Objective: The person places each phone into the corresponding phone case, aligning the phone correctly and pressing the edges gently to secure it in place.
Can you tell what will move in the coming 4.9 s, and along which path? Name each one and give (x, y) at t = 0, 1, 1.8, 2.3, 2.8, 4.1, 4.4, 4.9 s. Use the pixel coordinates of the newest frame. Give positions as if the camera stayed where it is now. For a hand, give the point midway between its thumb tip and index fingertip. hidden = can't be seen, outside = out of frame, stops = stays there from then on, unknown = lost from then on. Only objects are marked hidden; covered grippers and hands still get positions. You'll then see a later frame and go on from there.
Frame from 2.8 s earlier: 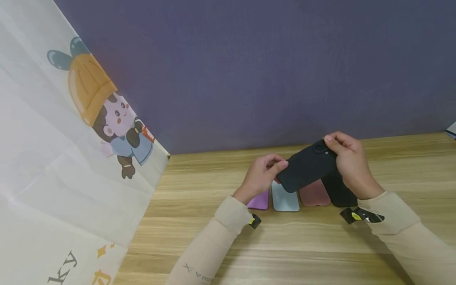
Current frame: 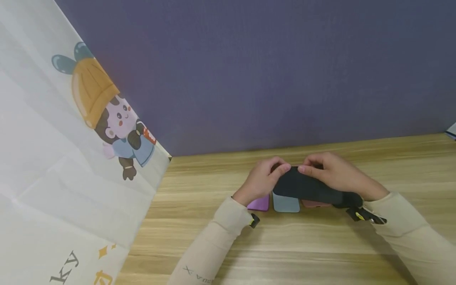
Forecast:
phone in black case: (306, 186) (306, 179) (306, 187) (299, 183) (297, 172) (298, 164) (295, 163) (290, 171)
left hand: (294, 168) (290, 157) (291, 164) (280, 164) (276, 162) (297, 179) (296, 177) (281, 160)
right hand: (305, 173) (301, 164) (301, 171) (301, 174) (309, 161) (314, 149) (306, 160) (300, 170)

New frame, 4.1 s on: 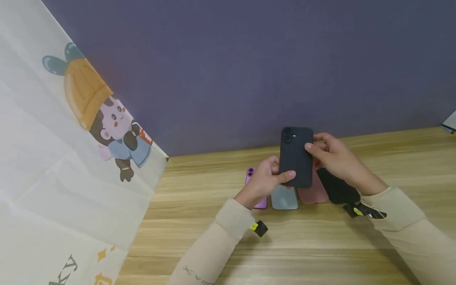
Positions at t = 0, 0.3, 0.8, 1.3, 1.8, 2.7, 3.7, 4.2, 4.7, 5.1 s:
phone in black case: (296, 157) (293, 155) (288, 164) (285, 172) (283, 172) (275, 166) (290, 182) (293, 180) (298, 172) (295, 170)
left hand: (296, 172) (295, 169) (279, 153) (270, 152) (269, 152) (261, 149) (281, 159) (284, 160) (294, 171) (292, 169)
right hand: (311, 141) (304, 152) (299, 162) (293, 169) (292, 169) (290, 181) (299, 159) (303, 156) (312, 148) (306, 153)

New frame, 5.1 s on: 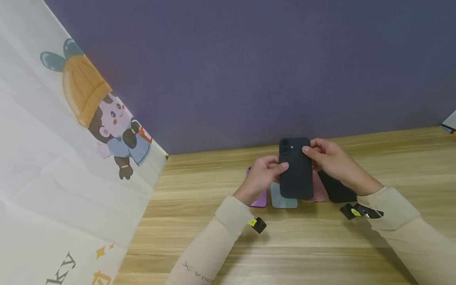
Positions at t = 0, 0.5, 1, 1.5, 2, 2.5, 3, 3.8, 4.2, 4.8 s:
phone in black case: (296, 168) (292, 162) (292, 165) (290, 167) (292, 164) (292, 162) (294, 161) (325, 145) (339, 144) (358, 148)
left hand: (292, 167) (287, 162) (287, 165) (286, 167) (288, 164) (288, 163) (288, 161) (282, 157) stops
right hand: (307, 150) (301, 159) (300, 162) (299, 163) (301, 160) (302, 159) (305, 156) (335, 142) (350, 141) (373, 146)

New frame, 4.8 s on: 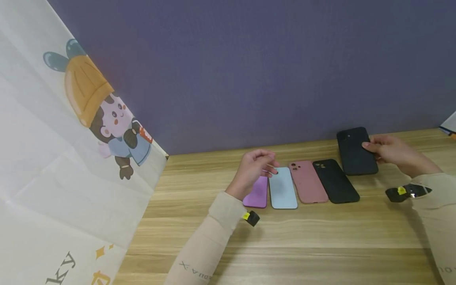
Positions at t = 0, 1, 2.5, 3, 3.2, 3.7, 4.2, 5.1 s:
phone in black case: (357, 150) (364, 165) (360, 170) (362, 166) stops
purple phone: (257, 192) (257, 192) (257, 192) (257, 192) (257, 192) (257, 192) (250, 185) (249, 185)
left hand: (279, 156) (277, 156) (279, 169) (288, 184) (289, 189) (289, 197) (295, 198) (294, 198)
right hand: (371, 149) (378, 160) (363, 164) (351, 169) (346, 169) (339, 175) (339, 177) (334, 173)

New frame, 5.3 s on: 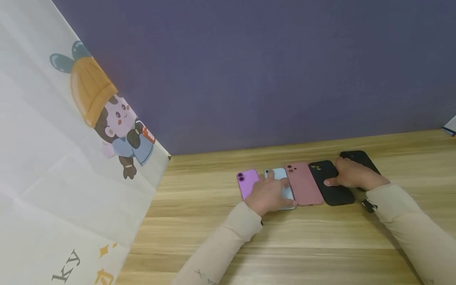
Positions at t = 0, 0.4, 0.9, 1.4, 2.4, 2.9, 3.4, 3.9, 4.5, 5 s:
light blue phone: (281, 188) (279, 188) (276, 187) (276, 187) (275, 186) (271, 180) (268, 184) (267, 183) (267, 178) (266, 179)
empty black phone case: (331, 183) (331, 182) (331, 181) (331, 181) (331, 182) (331, 182) (330, 181) (329, 180) (329, 174) (328, 170)
purple phone: (248, 186) (248, 186) (247, 186) (244, 187) (244, 187) (245, 196) stops
left hand: (297, 195) (292, 194) (288, 192) (288, 189) (281, 186) (273, 182) (270, 183) (268, 181) (267, 178) (266, 177)
right hand: (335, 173) (336, 171) (337, 169) (337, 169) (337, 169) (337, 169) (333, 173) (333, 170) (334, 161) (333, 159)

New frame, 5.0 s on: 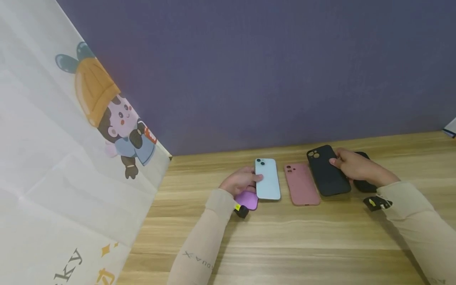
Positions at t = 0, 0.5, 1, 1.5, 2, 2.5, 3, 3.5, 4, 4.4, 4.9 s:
light blue phone: (267, 179) (269, 177) (270, 177) (273, 177) (275, 175) (277, 175) (278, 174) (278, 173) (279, 171) stops
empty black phone case: (328, 170) (328, 166) (327, 167) (325, 166) (325, 166) (324, 167) (323, 166) (321, 166) (320, 166) (319, 167) (316, 168)
left hand: (267, 178) (268, 174) (269, 172) (271, 171) (272, 169) (274, 170) (276, 169) (275, 168) (277, 166) stops
right hand: (333, 160) (334, 157) (333, 157) (332, 156) (332, 155) (330, 155) (329, 155) (328, 156) (326, 156) stops

